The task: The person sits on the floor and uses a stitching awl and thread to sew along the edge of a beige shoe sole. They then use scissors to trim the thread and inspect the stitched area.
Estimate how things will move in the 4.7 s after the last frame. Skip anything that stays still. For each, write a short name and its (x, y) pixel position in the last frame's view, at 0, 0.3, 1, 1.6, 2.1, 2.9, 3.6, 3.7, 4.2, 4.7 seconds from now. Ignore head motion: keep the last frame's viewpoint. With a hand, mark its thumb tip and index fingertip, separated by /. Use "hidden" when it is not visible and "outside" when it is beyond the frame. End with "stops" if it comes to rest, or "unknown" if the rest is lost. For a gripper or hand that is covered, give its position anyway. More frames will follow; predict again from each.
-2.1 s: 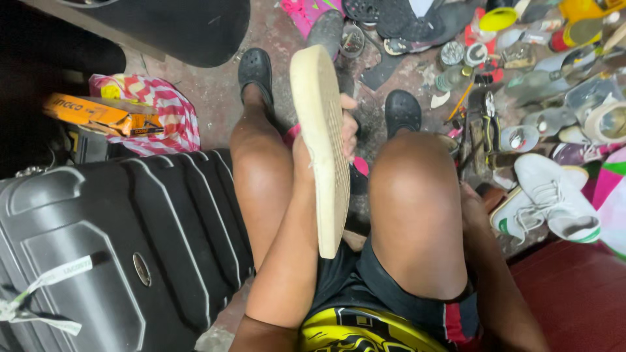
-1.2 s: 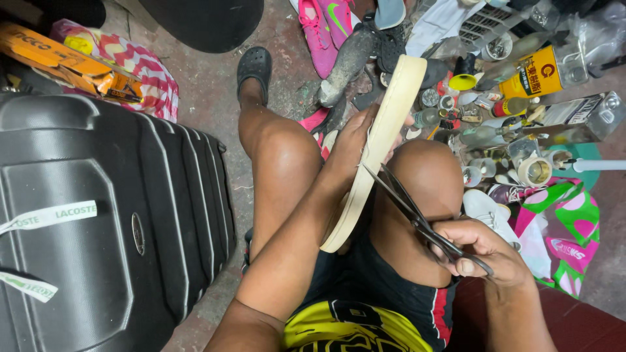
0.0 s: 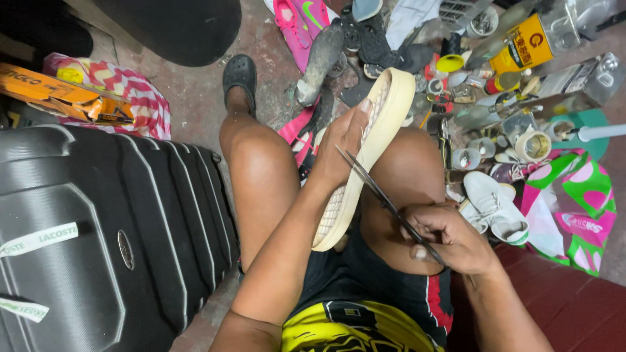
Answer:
beige shoe sole: (367, 158) (352, 137) (303, 132) (332, 142) (355, 134) (360, 134) (345, 127) (324, 116) (320, 140) (286, 138)
large black scissors: (393, 210) (439, 194) (436, 179) (434, 170) stops
left hand: (361, 106)/(376, 111) (345, 91)/(361, 102) (308, 108)/(331, 104) (339, 115)/(353, 111) (335, 95)/(348, 93) (332, 92)/(338, 96) (320, 85)/(324, 86) (302, 81)/(304, 82) (321, 107)/(342, 96) (289, 104)/(313, 94)
right hand: (410, 253)/(418, 240) (466, 263)/(447, 250) (429, 193)/(429, 205) (423, 173)/(427, 175) (479, 129)/(474, 131) (390, 139)/(394, 136) (468, 126)/(476, 130) (516, 117)/(521, 125) (513, 150)/(580, 105) (460, 198)/(453, 195)

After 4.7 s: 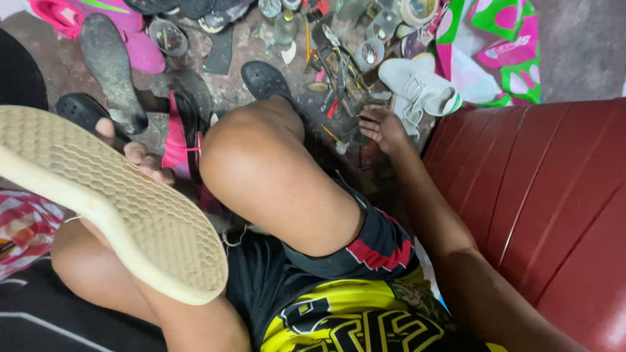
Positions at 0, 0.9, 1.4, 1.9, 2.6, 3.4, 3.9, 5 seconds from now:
beige shoe sole: (112, 196) (175, 155) (190, 147) (158, 174) (102, 237) (68, 254) (62, 257) (128, 210)
wooden-handled stitching awl: hidden hidden hidden hidden (156, 274) (127, 285) (131, 281) (186, 210)
left hand: (78, 160)/(102, 128) (150, 123)/(161, 97) (134, 116)/(160, 99) (72, 147)/(97, 108) outside/(40, 170) outside outside (32, 190)/(92, 136)
right hand: (371, 104)/(364, 103) (309, 99)/(306, 86) (301, 100)/(302, 87) (343, 97)/(342, 92) (159, 280)/(108, 268) (133, 282)/(76, 286) (142, 279)/(69, 283) (170, 225)/(180, 216)

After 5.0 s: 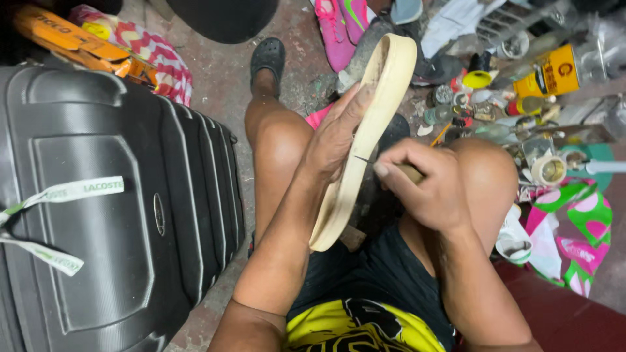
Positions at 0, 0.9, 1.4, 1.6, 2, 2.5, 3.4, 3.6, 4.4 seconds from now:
beige shoe sole: (364, 142) (381, 143) (380, 144) (371, 141) (364, 135) (362, 126) (364, 134) (367, 139) (374, 144)
wooden-handled stitching awl: (403, 171) (400, 154) (412, 177) (419, 147) (397, 168) (397, 183) (396, 182) (396, 177) (399, 174)
left hand: (362, 89)/(388, 88) (379, 95)/(402, 102) (381, 104)/(395, 109) (380, 102)/(391, 99) (347, 83)/(379, 96) (340, 77)/(369, 86) (345, 81)/(372, 91) (377, 105)/(399, 109) (361, 92)/(383, 114)
right hand: (383, 171)/(387, 172) (396, 144)/(392, 160) (373, 180)/(395, 187) (411, 137)/(415, 132) (376, 165)/(383, 143) (379, 178)/(371, 160) (375, 179)/(372, 172) (376, 172)/(379, 179) (368, 173)/(384, 176)

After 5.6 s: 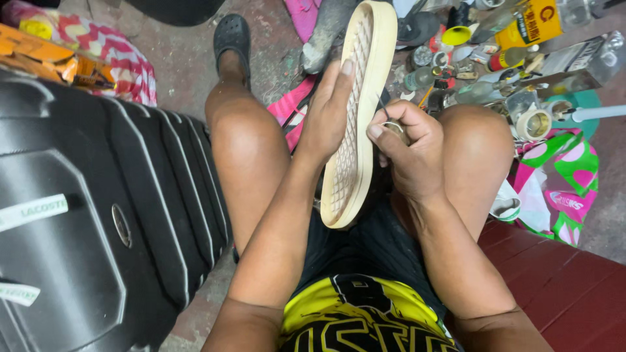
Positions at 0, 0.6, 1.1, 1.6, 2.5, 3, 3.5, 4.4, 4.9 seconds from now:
beige shoe sole: (359, 117) (356, 95) (361, 92) (372, 89) (347, 87) (328, 88) (336, 88) (350, 104) (348, 97)
wooden-handled stitching awl: (393, 127) (411, 124) (412, 121) (420, 114) (387, 140) (379, 162) (378, 164) (385, 156) (387, 157)
left hand: (343, 64)/(362, 62) (325, 65)/(301, 23) (367, 77)/(362, 68) (375, 85)/(381, 79) (344, 68)/(331, 34) (309, 75)/(312, 29) (326, 84)/(310, 36) (329, 83)/(351, 58) (332, 79)/(336, 46)
right hand: (373, 129)/(376, 129) (378, 128)/(387, 110) (379, 125)/(386, 110) (389, 117)/(394, 105) (358, 148)/(377, 118) (361, 161)/(362, 140) (363, 156)/(355, 131) (361, 155)/(357, 155) (367, 149)/(360, 136)

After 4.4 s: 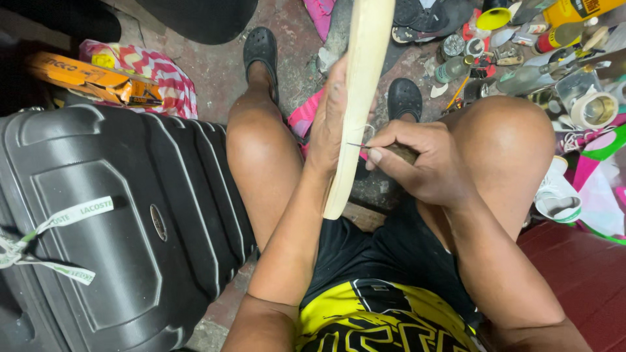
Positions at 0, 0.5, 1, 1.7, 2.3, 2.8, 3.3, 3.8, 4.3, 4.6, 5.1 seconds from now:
beige shoe sole: (359, 103) (356, 96) (361, 104) (324, 87) (366, 98) (329, 80) (311, 46) (313, 65) (363, 57) (379, 47) (312, 67)
wooden-handled stitching awl: (397, 153) (398, 154) (392, 141) (434, 120) (426, 122) (400, 118) (389, 88) (391, 106) (430, 116) (446, 118) (397, 132)
left hand: (333, 84)/(360, 56) (334, 80)/(343, 46) (357, 74)/(354, 48) (304, 64)/(310, 57) (345, 72)/(344, 50) (284, 67)/(258, 32) (293, 74)/(286, 65) (306, 81)/(307, 76) (344, 64)/(344, 57) (312, 58)/(295, 35) (295, 41)/(304, 14)
right hand: (373, 153)/(369, 153) (377, 147)/(369, 134) (369, 135)/(373, 131) (402, 113)/(407, 98) (397, 116)/(399, 125) (370, 116)/(364, 108) (358, 85)/(356, 76) (358, 104)/(355, 93) (404, 111)/(408, 89) (417, 107)/(425, 84) (364, 141)/(362, 107)

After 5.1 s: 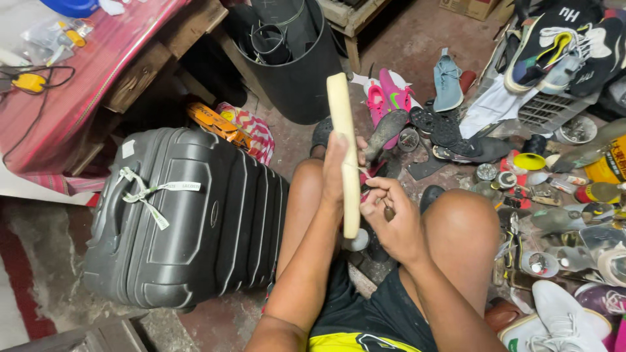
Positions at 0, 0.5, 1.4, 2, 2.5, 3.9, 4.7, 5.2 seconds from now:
beige shoe sole: (347, 154) (322, 136) (338, 125) (336, 120) (360, 131) (336, 122) (321, 125) (333, 126)
wooden-handled stitching awl: (387, 208) (423, 214) (366, 142) (356, 157) (367, 152) (366, 176) (366, 177) (366, 171)
left hand: (338, 137)/(353, 125) (293, 112)/(339, 101) (325, 105)/(341, 101) (323, 107)/(342, 100) (352, 112)/(364, 117) (328, 106)/(337, 106) (314, 112)/(335, 102) (322, 112)/(339, 112)
right hand: (363, 206)/(369, 185) (426, 191)/(416, 191) (355, 136)/(359, 138) (340, 154)/(337, 142) (351, 149)/(350, 149) (354, 175)/(352, 163) (350, 186)/(353, 168) (355, 165)/(348, 145)

